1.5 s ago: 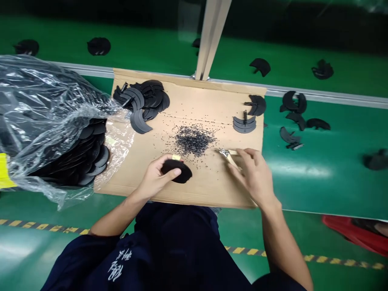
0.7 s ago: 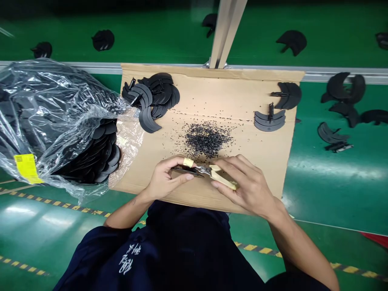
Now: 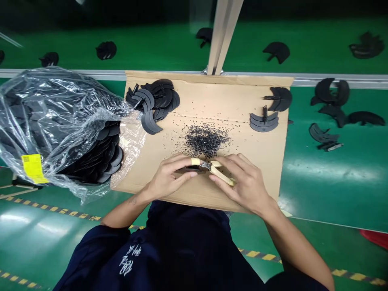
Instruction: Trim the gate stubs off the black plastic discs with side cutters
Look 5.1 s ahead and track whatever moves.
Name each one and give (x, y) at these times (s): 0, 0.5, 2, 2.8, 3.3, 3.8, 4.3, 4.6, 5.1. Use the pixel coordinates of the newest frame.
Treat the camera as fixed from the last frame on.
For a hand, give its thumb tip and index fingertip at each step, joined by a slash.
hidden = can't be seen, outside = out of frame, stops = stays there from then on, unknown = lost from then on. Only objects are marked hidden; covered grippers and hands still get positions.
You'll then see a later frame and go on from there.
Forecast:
side cutters with cream handles: (215, 169) (208, 173) (217, 169) (251, 159) (252, 165) (254, 165) (250, 162) stops
assembled black plastic disc: (193, 169) (198, 157) (198, 169) (175, 99) (126, 57) stops
black crescent plastic piece with stem: (205, 35) (205, 35) (205, 35) (205, 35) (205, 35) outside (180, 185) (178, 183) (179, 177)
left hand: (197, 172)/(202, 162) (195, 157)/(193, 149) (195, 165)/(203, 159) (168, 98)/(176, 99) (167, 50)/(170, 41) (187, 41)/(190, 32) (177, 164)/(186, 165) (168, 166)/(181, 174) (166, 163)/(176, 174)
right hand: (211, 174)/(212, 158) (203, 178)/(203, 164) (217, 166)/(217, 160) (247, 162)/(252, 147) (248, 168)/(258, 152) (259, 168)/(261, 156) (190, 167)/(191, 151) (184, 180)/(189, 168) (181, 177)/(188, 170)

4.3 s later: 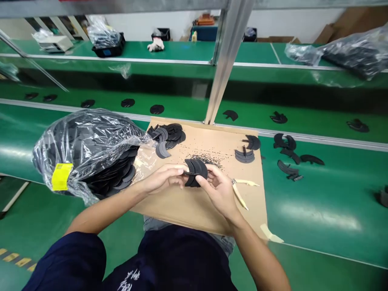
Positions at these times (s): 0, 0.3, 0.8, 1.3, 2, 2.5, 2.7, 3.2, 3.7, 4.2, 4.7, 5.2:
black crescent plastic piece with stem: (196, 171) (193, 178) (191, 179) (194, 185) (191, 186) (195, 186) (195, 187) (194, 191) (193, 192) (193, 190) (187, 187) (193, 191)
small black oval disc: hidden hidden hidden hidden (154, 168) (181, 181) (175, 181) (177, 180) (184, 188) (186, 184) (175, 183) (183, 189)
left hand: (187, 172)/(191, 176) (181, 173)/(186, 184) (179, 171)/(181, 185) (175, 181)/(180, 181) (147, 164)/(147, 166) (180, 181)/(179, 174) (176, 182)/(173, 181) (178, 182)/(173, 177) (182, 186)/(187, 186) (177, 185)/(185, 170) (181, 181)/(181, 172) (186, 192)/(189, 174)
right hand: (195, 174)/(195, 166) (192, 182)/(193, 178) (188, 182)/(192, 180) (189, 185)/(191, 183) (197, 187)/(186, 186) (202, 189)/(191, 186) (206, 191)/(193, 185) (199, 191)/(193, 189) (192, 196)/(195, 185) (203, 193)/(192, 186) (200, 194)/(193, 185) (191, 191)/(191, 184)

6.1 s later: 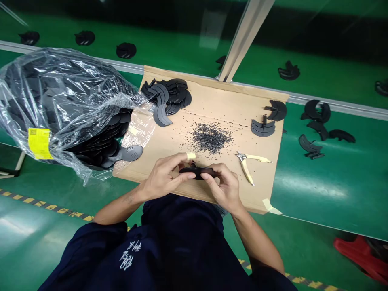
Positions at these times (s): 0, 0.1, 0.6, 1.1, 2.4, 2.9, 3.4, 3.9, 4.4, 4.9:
side cutters with cream handles: (247, 162) (247, 162) (247, 162) (247, 162) (246, 162) (257, 166) (225, 172) (225, 173) (226, 167) (225, 166)
black crescent plastic piece with stem: (202, 172) (201, 173) (199, 180) (198, 182) (200, 172) (201, 163) (203, 169) (202, 171) (202, 169) (207, 154)
small black oval disc: (191, 171) (189, 172) (191, 178) (191, 182) (191, 169) (192, 159) (195, 169) (194, 168) (193, 168) (197, 153)
left hand: (196, 174)/(199, 156) (197, 178)/(198, 162) (196, 182)/(207, 167) (196, 184)/(205, 176) (199, 174)/(202, 166) (195, 162)/(205, 164) (201, 171)/(209, 162) (202, 172)/(208, 165) (201, 168)/(209, 161) (197, 152)/(200, 149)
right hand: (201, 171)/(203, 172) (200, 175)/(201, 173) (198, 178)/(197, 175) (201, 181)/(195, 179) (229, 170)/(244, 148) (253, 167)/(250, 153) (218, 176)/(221, 158) (219, 176)/(221, 161) (218, 168)/(220, 157) (219, 168)/(219, 157)

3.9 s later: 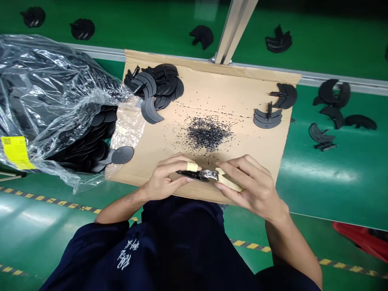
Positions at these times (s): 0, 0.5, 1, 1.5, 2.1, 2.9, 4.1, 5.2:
side cutters with cream handles: (221, 178) (222, 169) (221, 169) (206, 181) (217, 164) (221, 165) (268, 160) (257, 163)
black crescent plastic piece with stem: (195, 175) (196, 172) (201, 155) (196, 157) (197, 164) (194, 174) (118, 28) (118, 28)
small black oval disc: (186, 173) (185, 172) (190, 154) (190, 157) (188, 163) (183, 171) (116, 28) (116, 28)
small black oval disc: (123, 155) (123, 155) (123, 155) (123, 155) (123, 155) (123, 155) (123, 155) (140, 156)
black crescent plastic piece with stem: (202, 36) (202, 36) (202, 36) (202, 36) (202, 36) (202, 36) (189, 21) (188, 167)
left hand: (196, 177)/(202, 169) (195, 172)/(203, 164) (190, 153)/(193, 150) (187, 155)/(196, 149) (192, 164)/(195, 156) (187, 171)/(195, 165) (174, 26)/(173, 27) (135, 155)/(132, 158)
right hand: (215, 180)/(216, 164) (214, 170)/(217, 157) (215, 171)/(215, 158) (200, 184)/(201, 168) (210, 166)/(209, 152) (210, 169)/(212, 156) (260, 156)/(270, 143) (184, 165)/(185, 154)

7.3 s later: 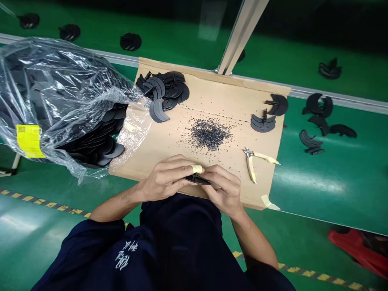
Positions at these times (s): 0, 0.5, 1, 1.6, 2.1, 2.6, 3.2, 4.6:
side cutters with cream handles: (255, 159) (255, 159) (255, 159) (255, 159) (252, 165) (257, 161) (217, 167) (228, 167)
small black oval disc: (192, 178) (190, 183) (188, 198) (192, 195) (188, 175) (189, 210) (190, 163) (189, 151)
black crescent plastic piece with stem: (201, 179) (200, 183) (193, 194) (200, 192) (198, 178) (205, 210) (197, 165) (198, 152)
left hand: (196, 181)/(207, 171) (185, 180)/(205, 176) (197, 192)/(196, 190) (203, 187)/(202, 186) (201, 178)/(206, 169) (205, 212)/(233, 197) (198, 169)/(199, 161) (196, 154)/(199, 146)
right hand: (200, 177)/(195, 174) (195, 183)/(194, 181) (197, 191)/(195, 188) (205, 188)/(202, 182) (230, 171)/(245, 152) (253, 167)/(254, 153) (209, 175)/(209, 158) (220, 170)/(220, 158)

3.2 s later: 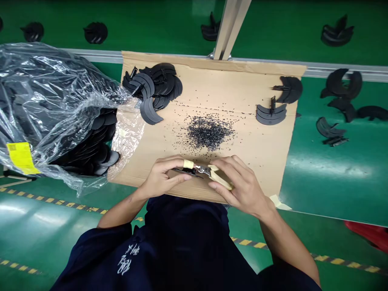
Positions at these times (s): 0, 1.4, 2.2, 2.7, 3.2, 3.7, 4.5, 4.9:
side cutters with cream handles: (215, 175) (227, 173) (216, 178) (214, 180) (238, 156) (258, 160) (253, 154) (253, 154)
small black oval disc: (185, 171) (183, 158) (183, 175) (182, 179) (165, 131) (149, 32) (130, 25) (130, 25)
black crescent plastic piece with stem: (192, 172) (193, 158) (194, 179) (194, 182) (174, 134) (154, 32) (134, 26) (134, 26)
black crescent plastic piece with stem: (210, 30) (210, 30) (210, 30) (210, 30) (210, 30) (210, 30) (178, 102) (166, 181)
left hand: (194, 176)/(196, 166) (191, 158)/(194, 150) (188, 174)/(196, 165) (191, 179)/(197, 169) (155, 126)/(171, 124) (152, 34)/(154, 25) (174, 95)/(177, 99) (124, 142)/(130, 137)
right hand: (208, 182)/(207, 162) (219, 175)/(218, 162) (209, 186)/(212, 163) (207, 186)/(209, 165) (231, 158)/(232, 144) (251, 158)/(259, 146) (213, 163)/(218, 146) (181, 173)/(171, 163)

